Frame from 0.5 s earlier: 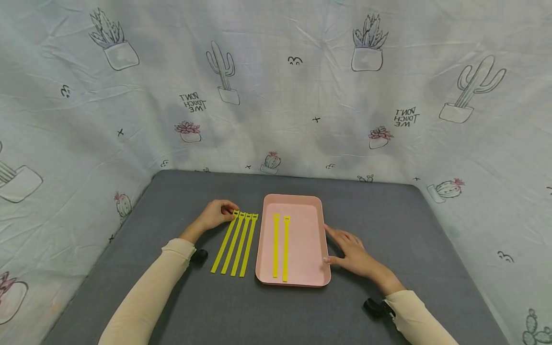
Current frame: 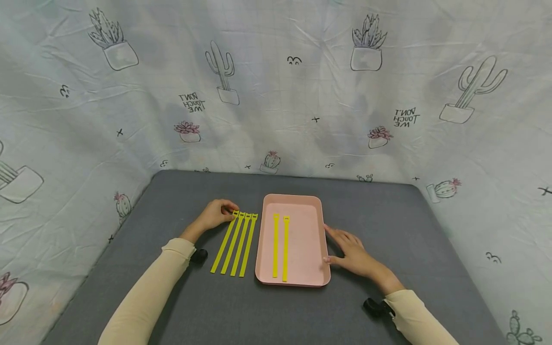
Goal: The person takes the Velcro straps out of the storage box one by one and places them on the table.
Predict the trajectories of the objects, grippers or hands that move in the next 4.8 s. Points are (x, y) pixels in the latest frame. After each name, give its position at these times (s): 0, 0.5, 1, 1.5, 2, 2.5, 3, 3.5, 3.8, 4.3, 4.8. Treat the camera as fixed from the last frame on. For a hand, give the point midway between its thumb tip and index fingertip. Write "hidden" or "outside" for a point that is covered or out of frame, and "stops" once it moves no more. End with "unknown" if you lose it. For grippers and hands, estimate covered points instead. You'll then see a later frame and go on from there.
left hand: (232, 215) (236, 205) (266, 198) (283, 211) (288, 220) (288, 224) (288, 222) (291, 220) (291, 213) (287, 218) (287, 220)

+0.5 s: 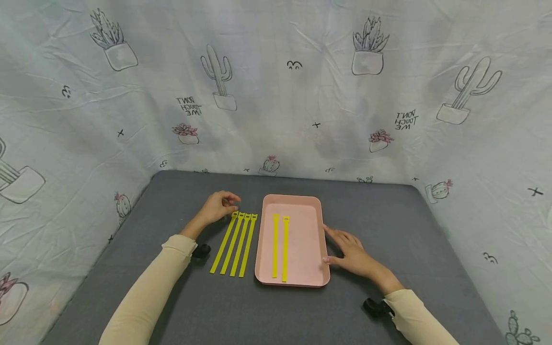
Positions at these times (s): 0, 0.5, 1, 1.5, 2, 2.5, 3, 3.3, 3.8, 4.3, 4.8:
left hand: (235, 206) (266, 200) (283, 212) (287, 222) (287, 226) (288, 224) (290, 222) (290, 214) (287, 219) (286, 222) (292, 223)

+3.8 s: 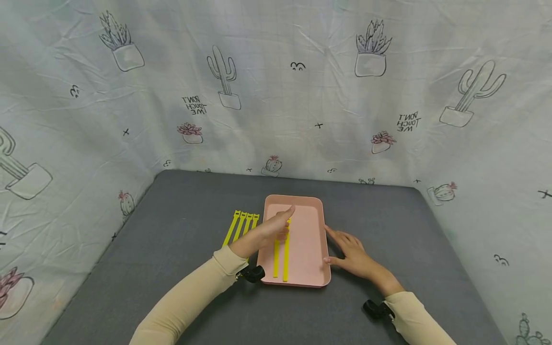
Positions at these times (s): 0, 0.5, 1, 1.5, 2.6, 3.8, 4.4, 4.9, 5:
yellow Velcro strap: (286, 249) (287, 250) (293, 250) (293, 249) (293, 250) (294, 246) (291, 236) (266, 227) (257, 226)
left hand: (289, 212) (288, 215) (294, 216) (293, 203) (294, 219) (297, 217) (293, 207) (264, 195) (255, 193)

